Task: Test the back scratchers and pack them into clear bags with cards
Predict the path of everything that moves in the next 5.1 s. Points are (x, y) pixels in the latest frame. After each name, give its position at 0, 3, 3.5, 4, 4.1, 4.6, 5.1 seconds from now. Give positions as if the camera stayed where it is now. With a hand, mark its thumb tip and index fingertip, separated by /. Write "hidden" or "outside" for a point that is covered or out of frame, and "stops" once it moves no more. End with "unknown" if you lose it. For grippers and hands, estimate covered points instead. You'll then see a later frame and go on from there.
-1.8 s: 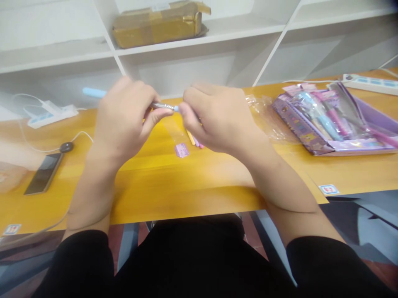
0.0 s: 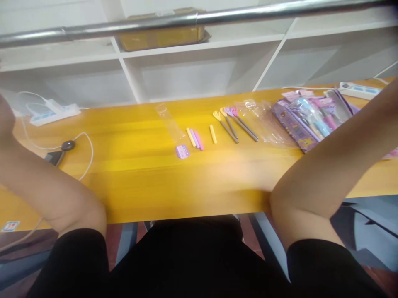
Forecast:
blue telescopic back scratcher: hidden (212, 52) (211, 52) (201, 76) (190, 94) (182, 106) (175, 124)

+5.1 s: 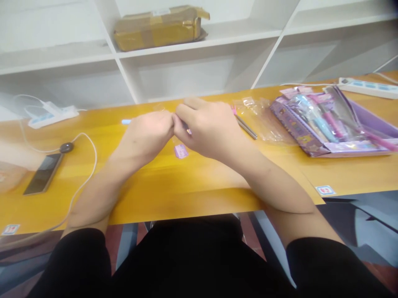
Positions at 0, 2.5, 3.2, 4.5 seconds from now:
blue telescopic back scratcher: (172, 124) (155, 94) (134, 104) (77, 86)
clear plastic bag: hidden (252, 56) (176, 113) (155, 89)
left hand: (168, 125)/(166, 137) (166, 103)/(163, 101) (183, 111)/(175, 112) (118, 54)/(114, 81)
right hand: (174, 115)/(180, 125) (280, 49)/(269, 46) (178, 117)/(174, 124) (206, 117)/(206, 113)

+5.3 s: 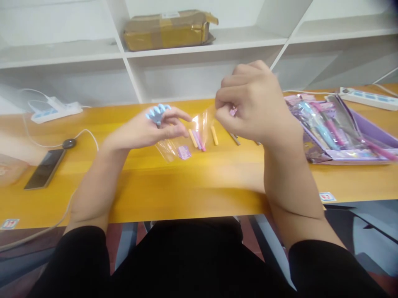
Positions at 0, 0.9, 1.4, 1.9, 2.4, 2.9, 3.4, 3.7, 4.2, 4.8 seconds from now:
blue telescopic back scratcher: (159, 116) (179, 123) (182, 117) (190, 118) (198, 119) (201, 110) (209, 102) (230, 82) (213, 127) (203, 128)
clear plastic bag: (187, 135) (190, 142) (184, 148) (177, 115) (177, 105) (175, 106) (176, 108) (184, 136) (198, 156) (196, 151)
left hand: (189, 134)/(192, 124) (191, 133)/(190, 136) (192, 135)/(188, 139) (185, 109)/(178, 108) (182, 98)/(182, 108) (193, 111)/(187, 103) (193, 113)/(188, 109) (188, 159)/(196, 157) (171, 101)/(186, 99) (187, 156)/(190, 155)
right hand: (219, 111)/(230, 114) (181, 129)/(170, 127) (175, 122)/(172, 122) unknown

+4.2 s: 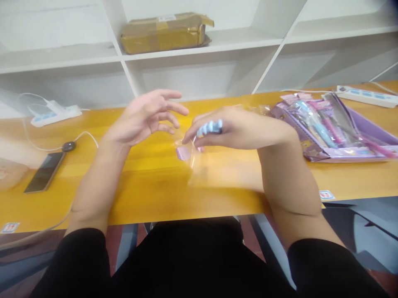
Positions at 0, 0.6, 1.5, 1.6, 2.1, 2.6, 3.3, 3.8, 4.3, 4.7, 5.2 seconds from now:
blue telescopic back scratcher: (210, 128) (200, 129) (208, 103) (211, 100) (208, 97) (197, 97) (197, 112) (197, 116) (199, 117) (199, 120) (193, 102)
clear plastic bag: (196, 157) (194, 152) (195, 127) (193, 131) (163, 108) (156, 100) (155, 100) (159, 102) (162, 107) (169, 107) (132, 81)
left hand: (168, 103)/(183, 101) (185, 157)/(188, 156) (204, 135)/(195, 142) (199, 128)/(191, 135) (176, 95)/(176, 97) (179, 97)/(171, 85) (186, 105)/(175, 97) (191, 112)/(179, 108) (198, 116)/(183, 111) (197, 123)/(189, 120) (158, 81)/(158, 92)
right hand: (192, 143)/(185, 142) (192, 135)/(193, 129) (180, 112)/(184, 114) (179, 115)/(186, 122) (191, 91)/(193, 121) (185, 101)/(186, 112) (186, 121)/(178, 104) (187, 125)/(183, 85) (184, 127)/(189, 74) (181, 132)/(193, 71) (192, 107)/(204, 124)

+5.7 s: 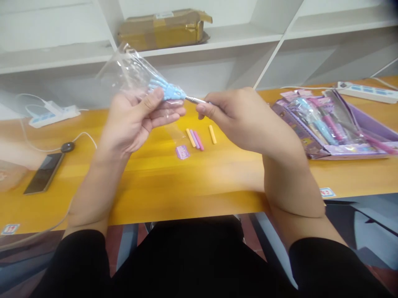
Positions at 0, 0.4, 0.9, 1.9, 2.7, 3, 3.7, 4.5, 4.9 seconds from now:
blue telescopic back scratcher: (194, 100) (198, 95) (197, 96) (191, 96) (177, 102) (177, 101) (163, 86) (163, 97) (161, 91)
clear plastic bag: (137, 76) (145, 70) (148, 74) (131, 70) (143, 81) (142, 84) (134, 82) (148, 91) (152, 72)
left hand: (169, 85)/(168, 100) (169, 90)/(165, 102) (153, 75)/(162, 99) (162, 86)/(166, 94) (167, 86)/(163, 113) (175, 94)/(170, 115) (150, 63)/(142, 108) (186, 98)/(179, 124) (178, 103)/(171, 126)
right hand: (191, 104)/(209, 123) (191, 100)/(208, 120) (190, 101)/(206, 119) (184, 100)/(199, 120) (181, 125)/(187, 131) (181, 114)/(186, 128) (187, 98)/(182, 97) (170, 110)/(178, 113) (172, 136)/(177, 131)

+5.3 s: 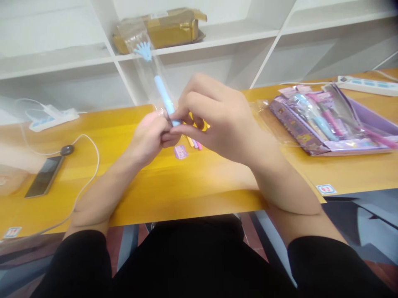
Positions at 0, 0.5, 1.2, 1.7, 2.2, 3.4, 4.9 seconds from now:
blue telescopic back scratcher: (159, 83) (165, 76) (177, 95) (185, 109) (171, 115) (155, 63) (147, 71)
clear plastic bag: (148, 68) (157, 70) (180, 128) (184, 111) (169, 115) (148, 52) (141, 63)
left hand: (181, 120)/(168, 130) (182, 138)/(173, 137) (180, 136)/(175, 148) (170, 95)/(208, 132) unknown
right hand: (172, 123)/(180, 125) (179, 124)/(185, 121) (176, 135)/(181, 124) (182, 100)/(200, 101) (170, 152)/(193, 147) (170, 119)/(188, 112) (176, 116)/(183, 136)

